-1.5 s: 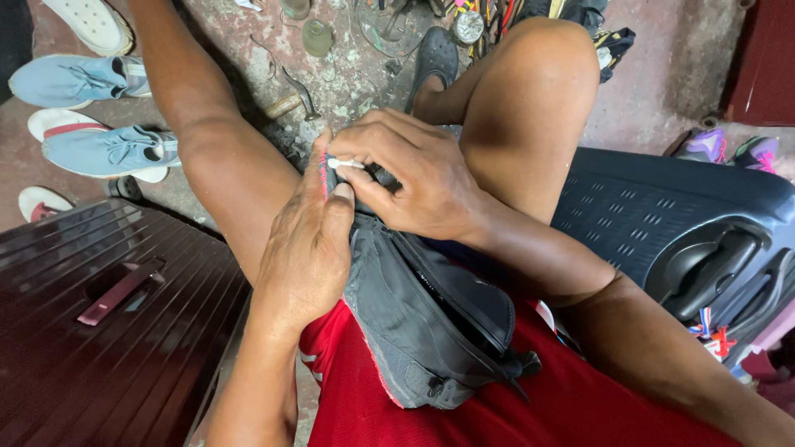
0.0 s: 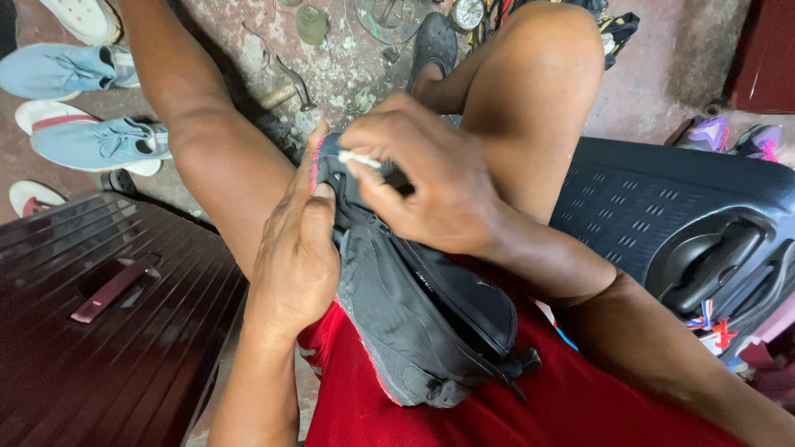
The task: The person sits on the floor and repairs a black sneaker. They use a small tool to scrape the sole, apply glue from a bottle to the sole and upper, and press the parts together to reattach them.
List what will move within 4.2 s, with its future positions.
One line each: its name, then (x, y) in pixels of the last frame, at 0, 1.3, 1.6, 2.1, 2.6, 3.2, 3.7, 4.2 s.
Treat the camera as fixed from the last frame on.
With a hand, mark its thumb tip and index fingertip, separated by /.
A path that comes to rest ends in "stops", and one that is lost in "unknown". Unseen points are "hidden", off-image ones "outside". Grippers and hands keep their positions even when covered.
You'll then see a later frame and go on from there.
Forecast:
black sneaker with pink-edged sole: (407, 292) (401, 270) (399, 219) (389, 139) (384, 123) (369, 123) stops
small white cloth wad: (359, 159) (409, 110) (478, 10) outside outside outside outside outside
glass bottle with red and yellow label: (312, 24) (312, 24) (312, 24) (312, 24) (312, 24) (323, 30) (325, 28) outside
left hand: (290, 168)/(282, 119) (324, 177)/(332, 141) (345, 145)/(357, 121) (360, 100)/(364, 98) (361, 108)/(358, 97) (334, 69)/(294, 34) (332, 55)/(295, 27) (349, 24)/outside
right hand: (349, 163)/(352, 134) (398, 114)/(404, 94) (467, 30)/outside outside outside (542, 11)/outside outside outside

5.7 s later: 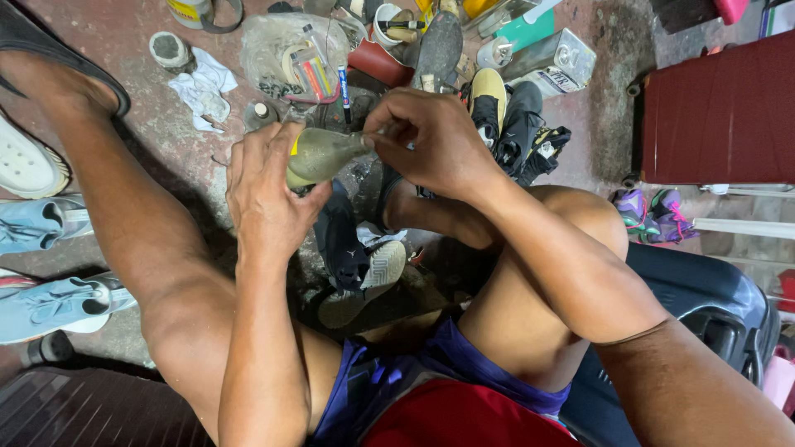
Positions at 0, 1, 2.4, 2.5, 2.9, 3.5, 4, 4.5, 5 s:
small white cloth wad: hidden hidden hidden hidden hidden hidden (389, 115) (478, 54) (524, 79)
glass bottle with red and yellow label: (318, 155) (329, 163) (335, 165) (336, 165) (335, 166) (337, 167) (307, 156) (303, 150) (305, 143)
left hand: (321, 182)/(298, 123) (317, 188)/(306, 133) (314, 196)/(311, 138) (314, 195)/(311, 138) (312, 198)/(311, 140) (313, 201)/(310, 142) (309, 181)/(281, 135) (310, 166)/(280, 135) (309, 164)/(280, 134)
right hand: (373, 142)/(373, 130) (379, 142)/(377, 125) (375, 148)/(373, 131) (375, 148)/(373, 131) (374, 148)/(373, 133) (377, 147)/(374, 133) (399, 123)/(399, 102) (483, 70)/(511, 68) (530, 103)/(536, 72)

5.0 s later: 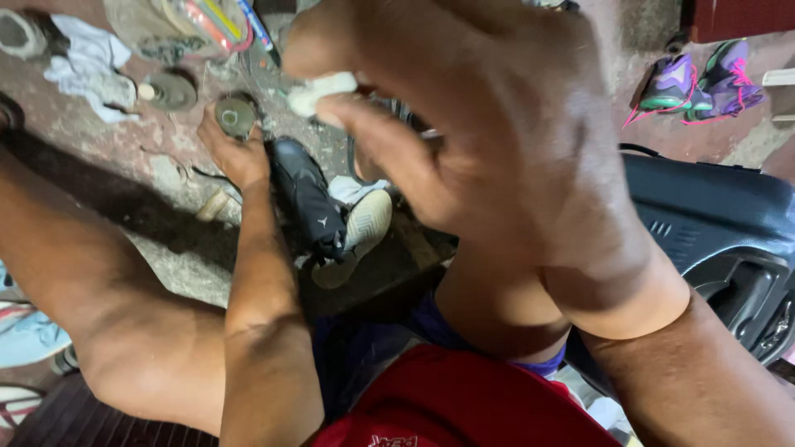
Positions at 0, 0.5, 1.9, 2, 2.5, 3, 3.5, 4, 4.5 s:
black sneaker with pink-edged sole: (307, 199) (310, 206) outside outside outside outside outside outside outside
small white cloth wad: (320, 92) (270, 117) (85, 370) outside outside outside outside outside outside
left hand: (260, 131)/(211, 107) (278, 169)/(256, 165) (215, 292)/(179, 260) (228, 414)/(166, 374) outside outside outside outside outside
right hand: (355, 124)/(332, 78) (286, 162)/(264, 130) (147, 366)/(88, 357) outside outside outside outside outside outside

